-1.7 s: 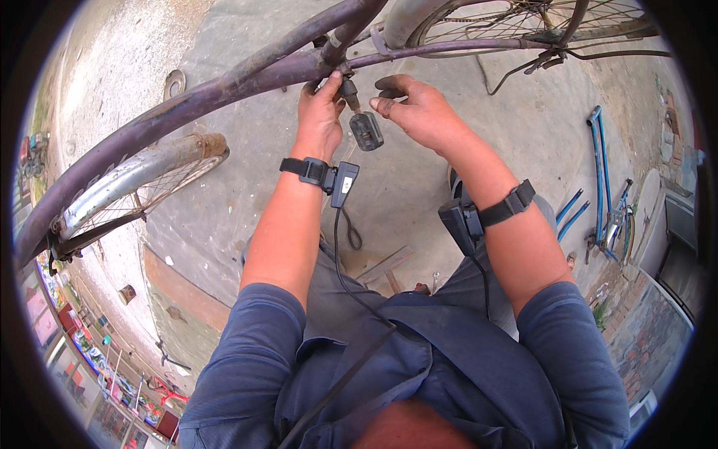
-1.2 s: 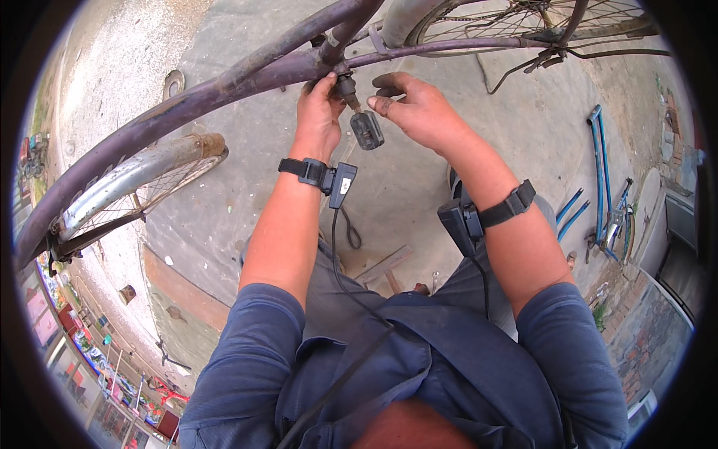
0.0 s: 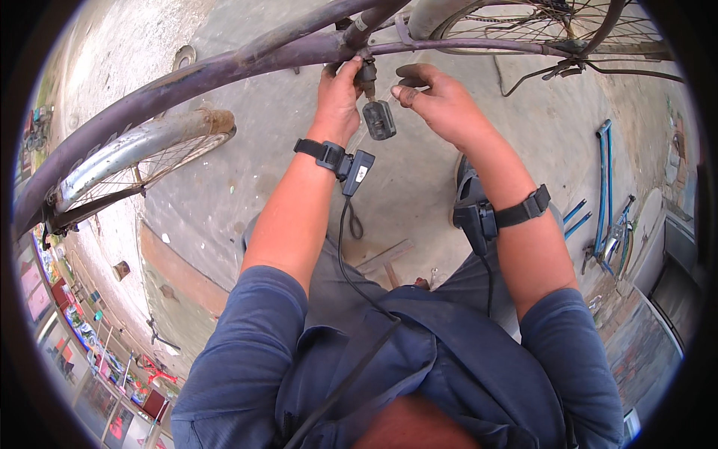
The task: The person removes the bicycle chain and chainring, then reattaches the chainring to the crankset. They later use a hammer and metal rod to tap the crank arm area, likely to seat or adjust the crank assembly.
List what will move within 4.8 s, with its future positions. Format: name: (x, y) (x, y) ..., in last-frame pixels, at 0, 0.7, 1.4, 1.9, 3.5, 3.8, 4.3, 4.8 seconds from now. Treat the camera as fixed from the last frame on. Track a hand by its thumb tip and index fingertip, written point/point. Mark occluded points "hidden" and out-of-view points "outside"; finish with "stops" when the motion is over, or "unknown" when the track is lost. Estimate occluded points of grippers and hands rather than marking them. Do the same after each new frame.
small metal lock ring: (365, 58) (366, 59) (364, 59) (365, 58) (366, 64) (369, 71) (370, 75) (373, 82)
left hand: (358, 56)/(357, 54) (365, 55)/(357, 53) (358, 55)/(357, 53) (356, 55)/(358, 55) (358, 64)/(358, 60) (367, 70)/(361, 62) (371, 78)/(362, 63) (374, 89)/(359, 62)

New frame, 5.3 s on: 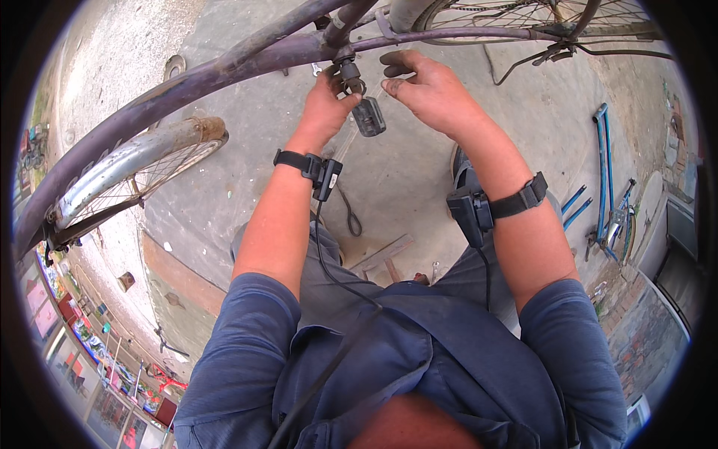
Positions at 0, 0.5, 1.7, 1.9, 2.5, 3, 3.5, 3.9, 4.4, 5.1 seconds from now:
crank arm with black pedal: (362, 100) (362, 100) (387, 90) (359, 116) (358, 99) (366, 98) (369, 97) (370, 97) (370, 97) (353, 102)
small metal lock ring: (356, 88) (357, 93) (360, 75) (347, 72) (345, 67) (350, 66) (350, 64) (351, 63) (351, 63) (347, 56)
left hand: (359, 93)/(338, 68) (355, 81)/(345, 68) (355, 62)/(361, 68) (363, 67)/(354, 75) (338, 64)/(345, 66) (339, 63)/(346, 68) (339, 65)/(347, 66) (339, 64)/(347, 67) (339, 62)/(349, 68) (313, 65)/(322, 63)
right hand: (385, 83)/(388, 59) (389, 76)/(394, 52) outside outside (403, 20)/(414, 20) (350, 77)/(358, 69) (351, 74)/(359, 64) (351, 74)/(361, 61) (350, 71)/(354, 68) (348, 70)/(354, 67)

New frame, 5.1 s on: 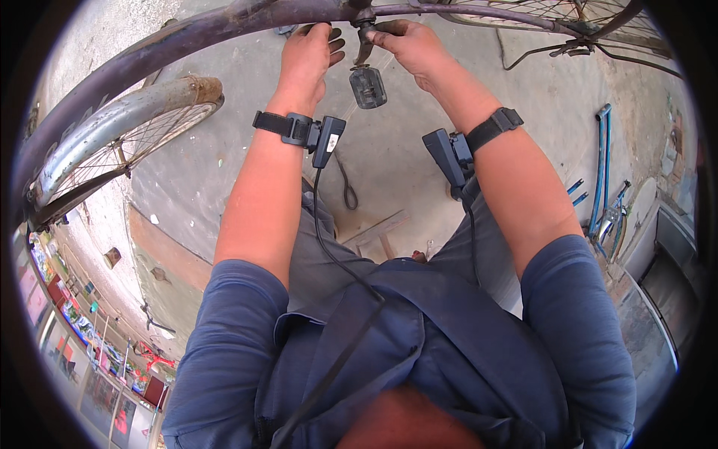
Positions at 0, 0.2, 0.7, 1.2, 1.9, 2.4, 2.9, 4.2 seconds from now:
hammer with looped metal handle: (342, 173) (342, 173) (342, 173) (342, 173) (342, 173) (342, 173) (342, 173) (353, 155)
left hand: (326, 27)/(334, 26) (301, 44)/(313, 36) (311, 54)/(316, 55) (345, 106)/(340, 118) (360, 149)/(348, 147) (380, 155)/(367, 153) (310, 143)/(300, 137) (207, 263)/(206, 253)
right hand: (364, 35)/(369, 34) (379, 33)/(386, 38) (551, 51)/(532, 52) (589, 258)/(584, 254) (491, 269)/(486, 268) (486, 260)/(482, 257) (575, 189)/(569, 181) (350, 150)/(352, 130)

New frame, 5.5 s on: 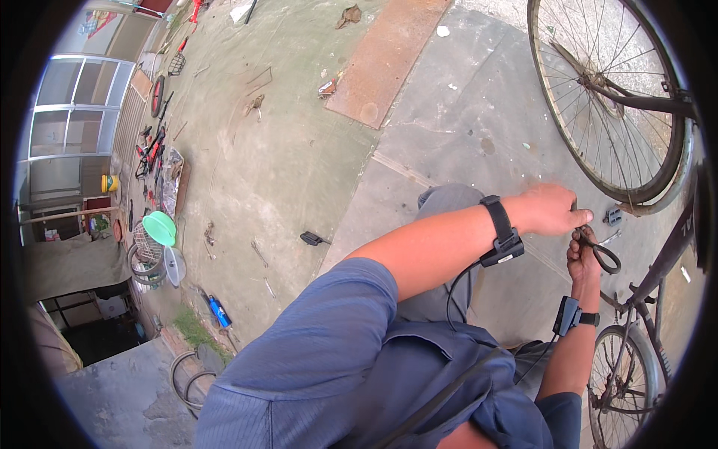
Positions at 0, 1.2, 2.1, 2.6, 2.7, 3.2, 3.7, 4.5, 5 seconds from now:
hammer with looped metal handle: (590, 244) (366, 49) (211, 224) (194, 137) (194, 130) (159, 111) (148, 107) (163, 123) (186, 63)
left hand: (587, 220)/(564, 221) (377, 60)/(376, 65) (224, 253)/(232, 271) (197, 164)/(196, 174) (196, 152)/(198, 161) (158, 113)/(162, 123) (147, 97)/(152, 102) (156, 102)/(160, 102) (177, 55)/(178, 50)
right hand: (585, 227)/(580, 226) (542, 36)/(537, 32) outside outside outside outside (166, 31)/(171, 31) (151, 109)/(155, 106) (184, 126)/(187, 122)

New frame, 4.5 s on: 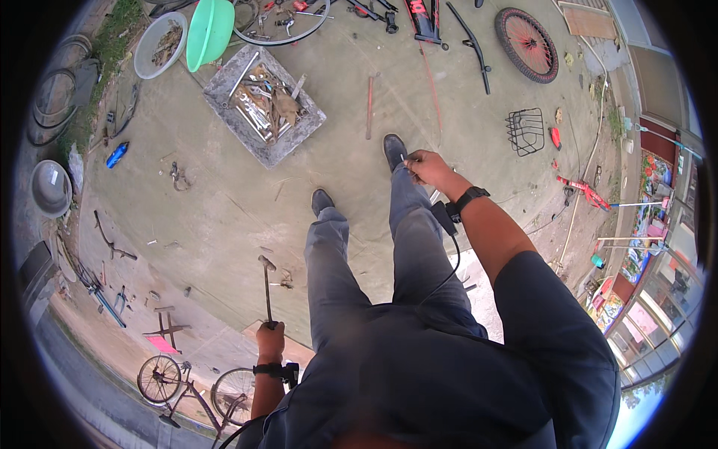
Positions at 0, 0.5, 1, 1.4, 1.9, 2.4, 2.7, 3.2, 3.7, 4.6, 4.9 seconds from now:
hammer with looped metal handle: (267, 294) (318, 338) (332, 327) (343, 318) (306, 330) (263, 353) (247, 353) (204, 374) (196, 380) (192, 405) (193, 396)
rusty pointed metal rod: (370, 107) (370, 107) (375, 114) (352, 123) (238, 144) (143, 167) (109, 222) (94, 281) (103, 332) (151, 390) (162, 388)
left hand: (282, 325)/(279, 327) (329, 347)/(325, 356) (342, 340)/(344, 342) (360, 337)/(361, 342) (327, 341)/(335, 341) (278, 357)/(291, 355) (256, 357)/(268, 354) (207, 375)/(215, 373) (190, 379)/(195, 376) (185, 403)/(186, 401) (186, 394)/(186, 391)
right hand: (405, 161)/(406, 164) (378, 115)/(382, 120) (376, 115)/(376, 117) (355, 126)/(357, 127) (233, 144)/(241, 137) (144, 172)/(151, 167) (110, 226)/(114, 222) (94, 285)/(96, 281) (104, 336)/(105, 332) (151, 390)/(152, 388) (164, 387)/(165, 385)

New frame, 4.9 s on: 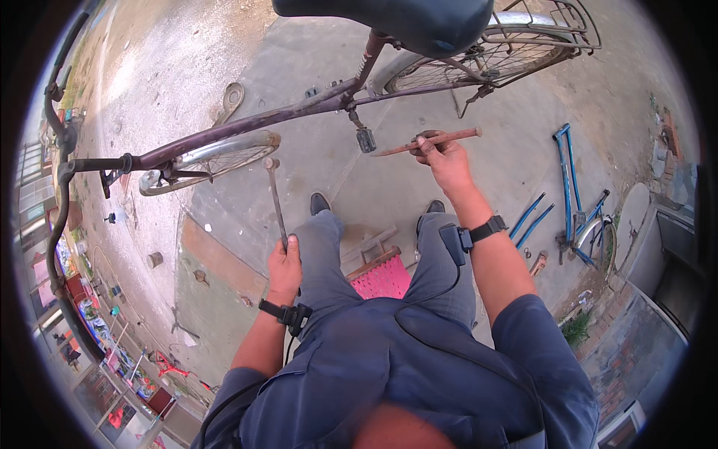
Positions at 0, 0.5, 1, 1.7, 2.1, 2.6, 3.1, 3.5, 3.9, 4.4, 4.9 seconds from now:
hammer with looped metal handle: (278, 209) (297, 140) (297, 154) (289, 161) (296, 153) (322, 140) (316, 138) (312, 140) (310, 148) (293, 154) (298, 158)
rusty pointed metal rod: (429, 143) (410, 112) (402, 109) (378, 89) (366, 92) (360, 87) (358, 89) (359, 91) (352, 99) (346, 108) (346, 109)
left hand: (292, 235)/(295, 250) (314, 163)/(318, 170) (312, 170)/(320, 176) (305, 176)/(311, 182) (311, 175)/(312, 174) (314, 161)/(312, 146) (306, 161)/(305, 146) (302, 164)/(301, 148) (303, 169)/(301, 154) (292, 169)/(291, 155) (294, 174)/(293, 161)
right hand: (418, 141)/(417, 139) (404, 109)/(402, 107) (395, 107)/(397, 103) (368, 92)/(373, 89) (359, 93)/(364, 92) (350, 96)/(354, 90) (349, 98)/(354, 94) (349, 98)/(355, 95) (346, 102)/(352, 99) stops

